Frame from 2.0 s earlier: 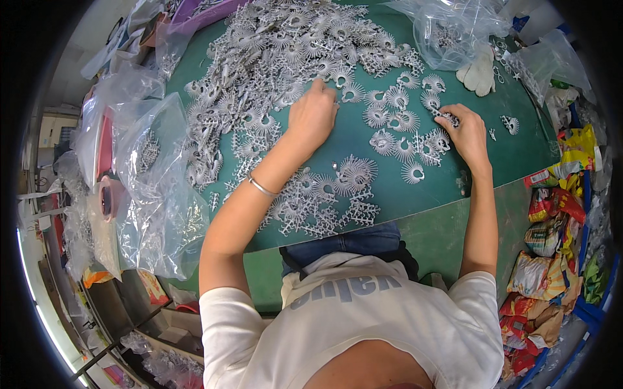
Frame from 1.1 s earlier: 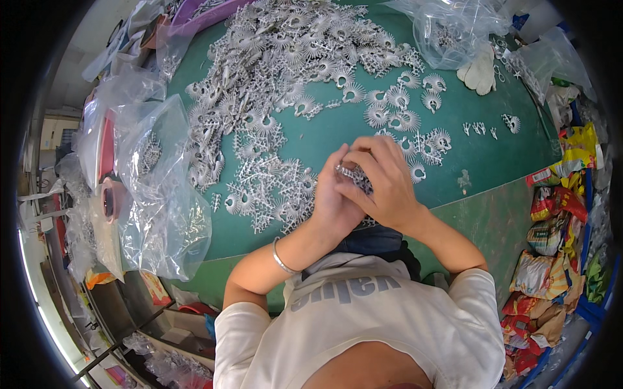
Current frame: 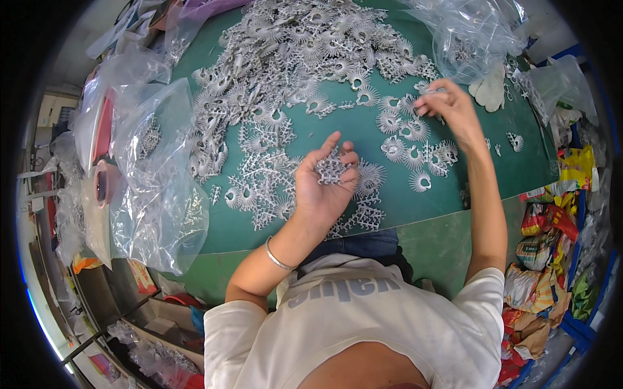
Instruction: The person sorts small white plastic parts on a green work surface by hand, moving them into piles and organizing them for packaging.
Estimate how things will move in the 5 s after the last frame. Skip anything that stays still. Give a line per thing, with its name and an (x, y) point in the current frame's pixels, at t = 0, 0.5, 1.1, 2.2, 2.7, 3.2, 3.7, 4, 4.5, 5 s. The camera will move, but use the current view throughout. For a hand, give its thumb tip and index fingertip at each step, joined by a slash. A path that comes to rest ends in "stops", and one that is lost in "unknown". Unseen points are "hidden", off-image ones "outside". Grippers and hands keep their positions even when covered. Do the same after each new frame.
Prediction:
bunch of white branch-shaped plastic parts: (331, 168) (324, 180) (320, 186) (325, 193) (320, 187) (317, 196) (319, 203) stops
white branch-shaped plastic part: (347, 105) (343, 104) (369, 98) (337, 124) (331, 173) (331, 185) (341, 199) (340, 193) stops
left hand: (329, 147)/(335, 134) (322, 159)/(328, 145) (317, 167)/(323, 152) (318, 168)/(329, 161) (337, 181)/(337, 162) (342, 194)/(337, 173) (345, 208)/(342, 191) (345, 203)/(341, 195) (343, 205)/(340, 198) (345, 206)/(342, 192)
right hand: (427, 98)/(426, 89) (356, 110)/(349, 99) (378, 107)/(371, 94) (356, 116)/(363, 117) (356, 174)/(355, 161) (354, 184)/(352, 167) (363, 200)/(357, 186) (359, 204)/(358, 188) (352, 210)/(341, 169) (350, 210)/(351, 175)

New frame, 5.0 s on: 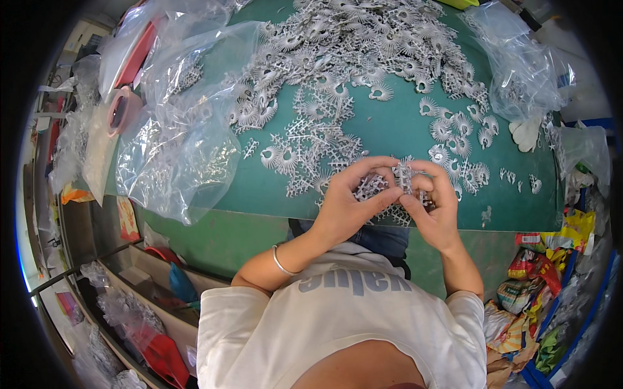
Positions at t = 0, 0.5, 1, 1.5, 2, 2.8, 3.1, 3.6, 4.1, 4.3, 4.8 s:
left hand: (396, 193)/(396, 179) (395, 191)/(393, 172) (392, 186)/(389, 171) (397, 194)/(394, 165) (397, 192)/(399, 179) (398, 196)/(400, 184) (395, 196)/(398, 186) (399, 191)/(400, 179) (396, 189)/(394, 175) stops
right hand: (397, 199)/(408, 166) (400, 191)/(407, 173) (404, 187)/(403, 175) (411, 182)/(412, 184) (416, 178)/(416, 187) (418, 182)/(416, 194) (418, 182)/(418, 191) (405, 187)/(412, 176) (404, 185)/(411, 189) (401, 187)/(408, 185) (398, 185)/(406, 184)

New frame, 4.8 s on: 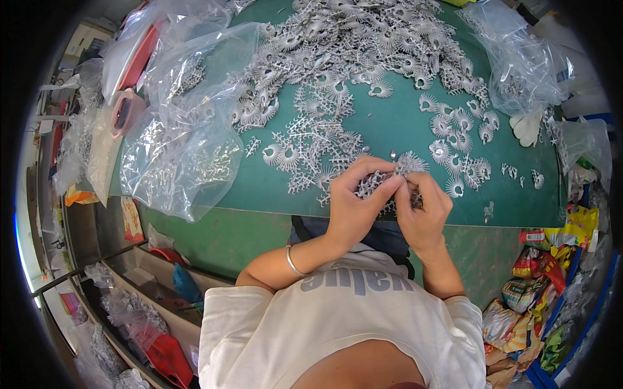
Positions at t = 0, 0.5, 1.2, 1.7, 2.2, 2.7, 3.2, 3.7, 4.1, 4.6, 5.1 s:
bunch of white branch-shaped plastic parts: (372, 184) (371, 193) (373, 192) (375, 199) (361, 187) (363, 181) (358, 172) (351, 180) (348, 177) (357, 187) (358, 197)
white branch-shaped plastic part: (402, 174) (402, 177) (410, 185) (413, 183) (408, 129) (397, 117) (397, 117) (397, 117) (397, 117) (398, 111) hidden
left hand: (393, 181)/(392, 171) (395, 188)/(394, 173) (396, 193)/(402, 175) (397, 193)/(403, 176) (376, 172)/(384, 156) (378, 172)/(384, 158) (380, 165)/(385, 154) (372, 167)/(377, 158) (367, 164)/(373, 156) (362, 161)/(376, 158) (366, 165)/(376, 162)
right hand: (398, 180)/(406, 179) (406, 178)/(412, 184) (414, 188)/(411, 203) (413, 185)/(414, 191) (421, 131)/(423, 138) (424, 124)/(429, 135) (426, 142)/(418, 153) (488, 129)/(475, 115) (516, 99)/(513, 91) (400, 117)/(403, 105) (399, 173)/(392, 166)

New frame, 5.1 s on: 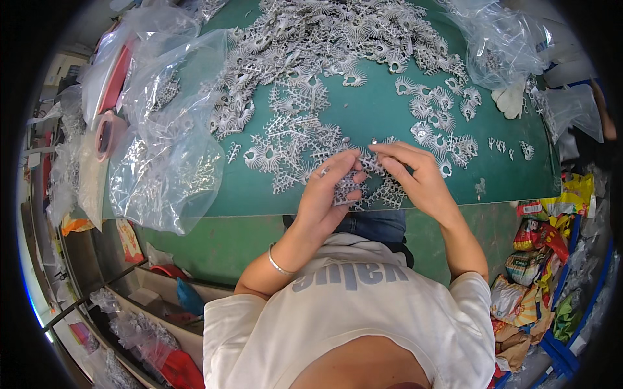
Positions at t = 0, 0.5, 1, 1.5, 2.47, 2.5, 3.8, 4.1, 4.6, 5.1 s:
bunch of white branch-shaped plastic parts: (344, 189) (333, 193) (352, 223) (355, 246) (347, 241) (347, 240) (365, 210) (366, 211) (367, 215) (366, 216)
clump of white fan-shaped plastic parts: (392, 152) (391, 149) (398, 130) stops
left hand: (348, 156)/(358, 151) (340, 169)/(348, 158) (359, 190)/(378, 192) (373, 226)/(380, 234) (358, 217)/(362, 226) (357, 218)/(361, 226) (370, 186)/(377, 196) (372, 187)/(379, 197) (375, 191)/(379, 202) unknown
right hand: (383, 159)/(375, 153) (383, 179)/(381, 164) (396, 157)/(402, 152) (400, 203)/(403, 183) (462, 145)/(458, 143) (472, 133)/(467, 130) (490, 61)/(487, 54) (496, 62)/(498, 59) (490, 104)/(503, 84) (492, 117)/(505, 95)

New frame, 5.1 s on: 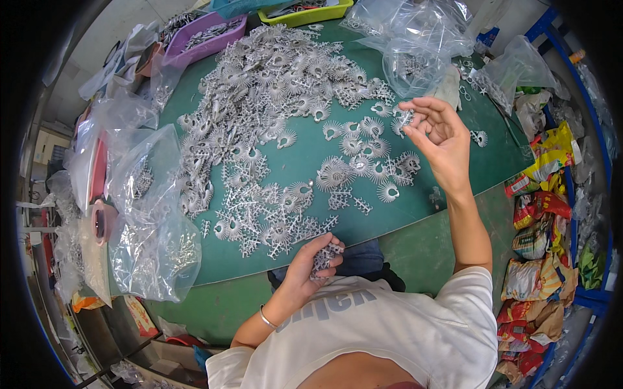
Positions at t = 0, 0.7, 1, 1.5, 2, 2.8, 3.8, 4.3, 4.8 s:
bunch of white branch-shaped plastic parts: (325, 258) (324, 260) (317, 269) (309, 269) (303, 281) (302, 281) (305, 255) (295, 242) (302, 246)
right hand: (407, 129)/(413, 101) (400, 106)/(398, 98) (346, 208)/(343, 188) (367, 184)/(374, 166) (342, 217)/(342, 205) (333, 221)/(330, 211) (314, 248)/(317, 240) (319, 230)/(321, 224) (324, 227)/(326, 224)

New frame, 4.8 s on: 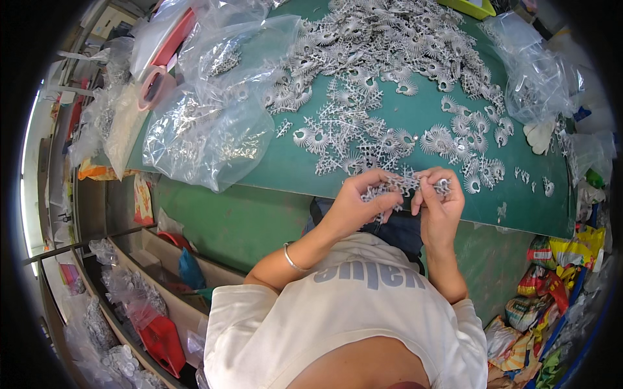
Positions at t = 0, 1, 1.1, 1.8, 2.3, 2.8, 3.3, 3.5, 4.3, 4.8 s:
bunch of white branch-shaped plastic parts: (391, 189) (388, 203) (388, 201) (383, 202) (377, 210) (378, 206) (379, 190) (371, 167) (231, 69) (236, 62)
left hand: (394, 188)/(396, 187) (388, 196)/(386, 206) (389, 195)/(388, 203) (385, 189)/(384, 207) (388, 188)/(385, 213) (386, 183)/(392, 201) (390, 171)/(396, 170) (371, 145)/(383, 145) (211, 67)/(216, 58) (287, 87)/(283, 76)
right hand: (422, 180)/(424, 179) (421, 192)/(419, 193) (422, 193)/(420, 194) (417, 200)/(415, 194) (417, 190)/(419, 189) (424, 173)/(419, 174) (386, 182)/(385, 159) (373, 164)/(374, 130) (269, 56)/(264, 42) (336, 129)/(323, 112)

